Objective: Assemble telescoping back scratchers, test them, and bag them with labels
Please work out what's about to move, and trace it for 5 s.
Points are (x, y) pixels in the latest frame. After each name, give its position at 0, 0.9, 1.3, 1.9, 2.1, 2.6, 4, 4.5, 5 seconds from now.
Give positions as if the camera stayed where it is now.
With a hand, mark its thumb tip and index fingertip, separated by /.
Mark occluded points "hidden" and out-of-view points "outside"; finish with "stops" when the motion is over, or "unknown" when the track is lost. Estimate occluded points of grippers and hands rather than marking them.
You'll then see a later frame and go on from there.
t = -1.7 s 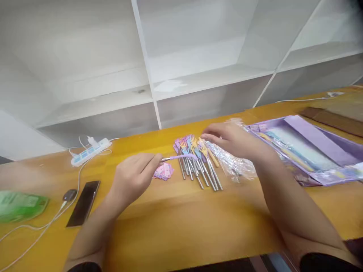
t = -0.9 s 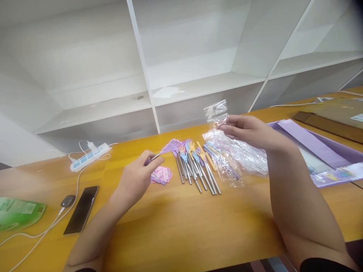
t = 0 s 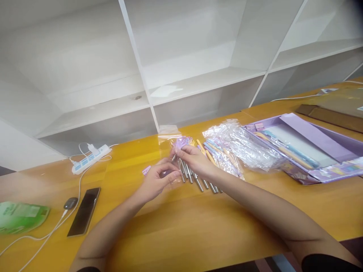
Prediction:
purple back scratcher: (174, 156) (173, 160) (175, 158) (173, 161) (161, 152) (152, 156) (143, 150) (138, 150) (148, 152)
clear plastic sleeve bag: (170, 147) (123, 150) (127, 150) (125, 147) (125, 147) (130, 149) (134, 146) (135, 148) (143, 147)
left hand: (180, 172)/(179, 177) (143, 149)/(144, 145) (150, 152)/(151, 150) (160, 156)/(159, 154) (141, 146)/(142, 148) (157, 154)/(159, 154) (155, 153)/(157, 152) (149, 151)/(150, 148) (165, 160)/(168, 153)
right hand: (173, 148)/(174, 156) (171, 161)/(173, 170) (170, 158)/(174, 163) (169, 161)/(171, 150) (174, 157)/(179, 162) (168, 163)/(174, 155) (172, 165)/(176, 165) (179, 164)/(175, 169) (171, 171)/(172, 170)

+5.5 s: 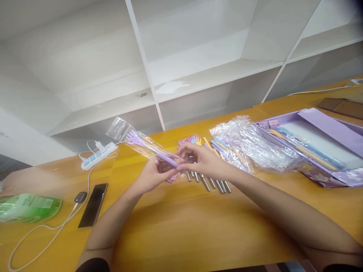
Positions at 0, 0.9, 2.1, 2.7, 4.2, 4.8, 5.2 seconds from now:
purple back scratcher: (153, 150) (159, 150) (168, 192) (170, 191) (174, 193) stops
clear plastic sleeve bag: (145, 144) (153, 142) (167, 187) (169, 186) (172, 189) stops
pink label card: hidden hidden hidden (171, 172) (167, 181) stops
left hand: (179, 171)/(178, 160) (174, 169)/(174, 161) (164, 160)/(167, 152) (166, 157)/(164, 156) (156, 166)/(160, 158) (156, 161)/(159, 162) (157, 166)/(157, 165)
right hand: (176, 170)/(179, 159) (176, 168)/(178, 168) (176, 174)/(174, 168) (169, 169)/(168, 172) (166, 181)/(167, 185) stops

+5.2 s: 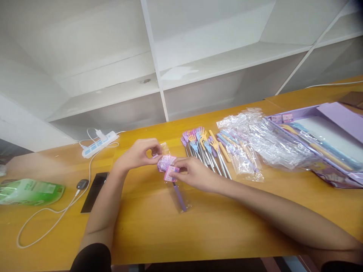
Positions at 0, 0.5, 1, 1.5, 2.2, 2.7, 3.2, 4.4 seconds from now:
purple back scratcher: (175, 187) (175, 187) (174, 187) (179, 190) (180, 194) (181, 195) (183, 198) (173, 180)
clear plastic sleeve bag: (174, 182) (174, 184) (173, 181) (178, 183) (179, 186) (181, 189) (182, 192) (173, 175)
pink label card: (170, 174) (170, 175) (174, 165) (174, 159) (175, 149) (175, 155) (174, 157) (176, 147)
left hand: (160, 157)/(159, 156) (157, 154)/(157, 155) (159, 143)/(158, 141) (168, 143)/(166, 143) (170, 147)/(169, 146) (171, 148)/(171, 146) (172, 148)/(170, 145) (177, 152)/(179, 149)
right hand: (170, 173)/(170, 179) (170, 175)/(173, 181) (175, 165)/(176, 173) (182, 145)/(182, 146) (185, 146)/(179, 147) (189, 149)/(176, 152) (186, 159)/(176, 161) (182, 157)/(175, 154)

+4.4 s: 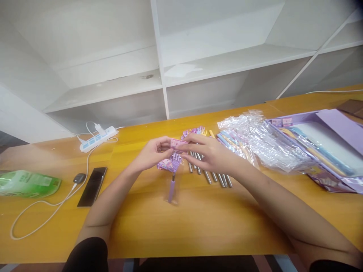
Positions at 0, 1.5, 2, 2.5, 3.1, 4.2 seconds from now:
purple back scratcher: (173, 178) (276, 144) (321, 149) hidden hidden hidden
clear plastic sleeve bag: (174, 173) (279, 136) (320, 147) hidden hidden hidden
pink label card: (177, 145) (291, 97) hidden hidden hidden hidden
yellow claw with telescoping metal rod: (220, 160) (220, 160) (220, 160) (220, 160) (223, 158) (220, 127)
left hand: (178, 150)/(180, 147) (193, 165)/(194, 167) (202, 188)/(203, 190) (198, 190)/(201, 191) (196, 191)/(198, 190) (182, 176)/(178, 178)
right hand: (184, 155)/(177, 152) (272, 144)/(267, 142) (307, 133)/(307, 133) (239, 150)/(244, 159) (218, 153)/(224, 160) (213, 126)/(218, 125)

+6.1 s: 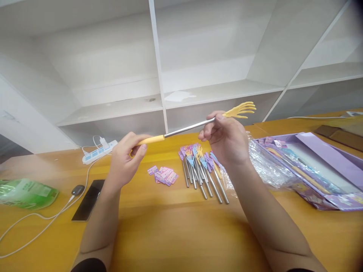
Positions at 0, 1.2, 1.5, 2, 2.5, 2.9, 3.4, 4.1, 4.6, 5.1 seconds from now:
yellow claw with telescoping metal rod: (211, 120) (207, 123) (199, 121) (192, 129) (189, 132) (188, 134) (183, 138) (180, 139) (173, 146) (173, 147)
yellow handle grip: (149, 140) (150, 141) (144, 137) (143, 138) (147, 140) (149, 141) (155, 144) (155, 144) (158, 150) hidden
left hand: (145, 144)/(153, 139) (147, 145)/(156, 140) (141, 142)/(148, 138) (138, 141)/(146, 138) (141, 144)/(149, 141) (145, 145)/(152, 143) (149, 147)/(157, 146) (152, 146)/(157, 146) (161, 152)/(161, 148) (166, 151)/(167, 150)
right hand: (215, 115)/(209, 120) (212, 117)/(203, 122) (210, 116)/(201, 116) (214, 118)/(210, 126) (207, 122)/(206, 130) (203, 125)/(202, 132) (195, 130)/(194, 136) (190, 135)/(190, 138) (180, 147)/(179, 146) (181, 144)/(180, 148)

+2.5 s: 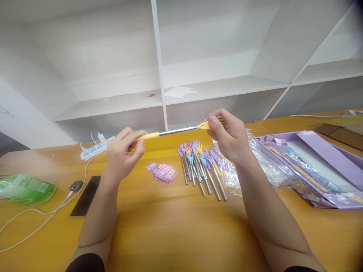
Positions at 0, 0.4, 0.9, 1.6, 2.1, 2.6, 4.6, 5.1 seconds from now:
yellow claw with telescoping metal rod: (190, 128) (188, 130) (183, 134) (180, 136) (173, 142) (172, 144) (207, 109) (205, 105)
yellow handle grip: (145, 137) (148, 138) (154, 140) (154, 141) (157, 147) hidden (78, 126) (61, 125)
left hand: (140, 140)/(148, 138) (143, 142)/(151, 139) (148, 144)/(156, 142) (151, 143)/(156, 142) (160, 148)/(160, 145) (165, 148)/(166, 147) (83, 126)/(84, 125) (81, 130)/(67, 123)
right hand: (209, 118)/(207, 127) (204, 121)/(203, 129) (196, 126)/(195, 133) (190, 131)/(190, 135) (180, 143)/(179, 143) (181, 141)/(180, 145) unknown

